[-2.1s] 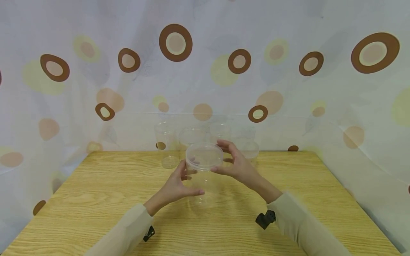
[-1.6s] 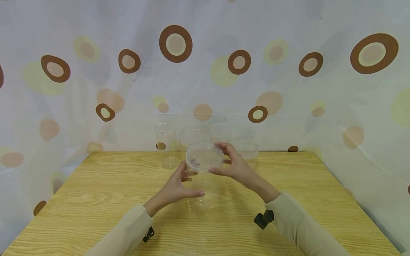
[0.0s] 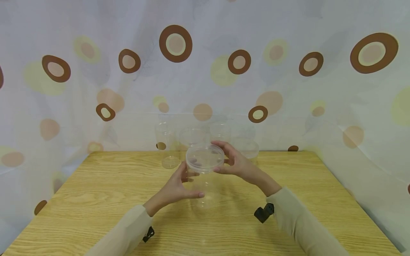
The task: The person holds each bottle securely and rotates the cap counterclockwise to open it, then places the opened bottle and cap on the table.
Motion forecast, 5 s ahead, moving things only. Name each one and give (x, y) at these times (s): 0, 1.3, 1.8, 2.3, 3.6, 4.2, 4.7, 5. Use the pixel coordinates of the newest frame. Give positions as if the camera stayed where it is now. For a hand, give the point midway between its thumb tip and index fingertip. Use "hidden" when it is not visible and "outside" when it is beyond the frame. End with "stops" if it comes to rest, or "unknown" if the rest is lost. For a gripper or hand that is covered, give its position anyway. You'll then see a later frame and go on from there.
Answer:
wide clear plastic jar: (204, 182) (204, 182) (205, 182) (204, 183) (191, 181) (166, 171) (145, 167) (136, 166)
round translucent plastic lid: (205, 157) (204, 156) (205, 155) (205, 157) (230, 144) (251, 151) (271, 163) (279, 168)
left hand: (204, 172) (204, 172) (204, 172) (205, 173) (193, 171) (168, 166) (146, 168) (139, 166)
right hand: (217, 154) (218, 153) (216, 155) (217, 154) (237, 144) (261, 151) (278, 157) (280, 161)

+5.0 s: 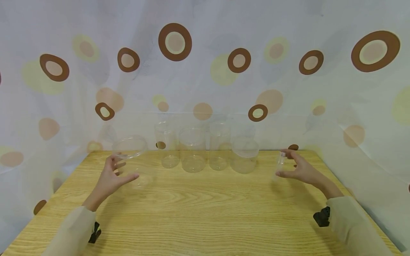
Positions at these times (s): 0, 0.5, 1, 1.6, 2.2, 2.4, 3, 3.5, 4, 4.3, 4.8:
wide clear plastic jar: (136, 166) (126, 168) (125, 169) stops
round translucent plastic lid: (279, 167) (284, 174) (285, 178) (287, 183) stops
left hand: (138, 166) (131, 165) (129, 167) (126, 169) (123, 164) (121, 161) (121, 151) (130, 142) (150, 140) (160, 139) (168, 140)
right hand: (280, 159) (281, 167) (279, 172) (278, 178) (278, 176) (278, 172) (275, 152) (263, 142) (243, 136) (229, 134) (207, 130)

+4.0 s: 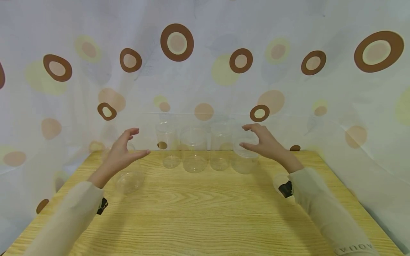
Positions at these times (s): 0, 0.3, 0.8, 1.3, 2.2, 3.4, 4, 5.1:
tall narrow clear bottle with cap: (169, 144) (169, 144) (169, 144) (169, 144) (169, 144) (169, 145) (169, 152) (188, 167)
left hand: (152, 140) (162, 139) (169, 140) (170, 145) (170, 143) (172, 143) (172, 149) (193, 164)
right hand: (245, 136) (231, 134) (208, 130) (194, 127) (181, 126) (178, 128) (178, 131) (194, 143)

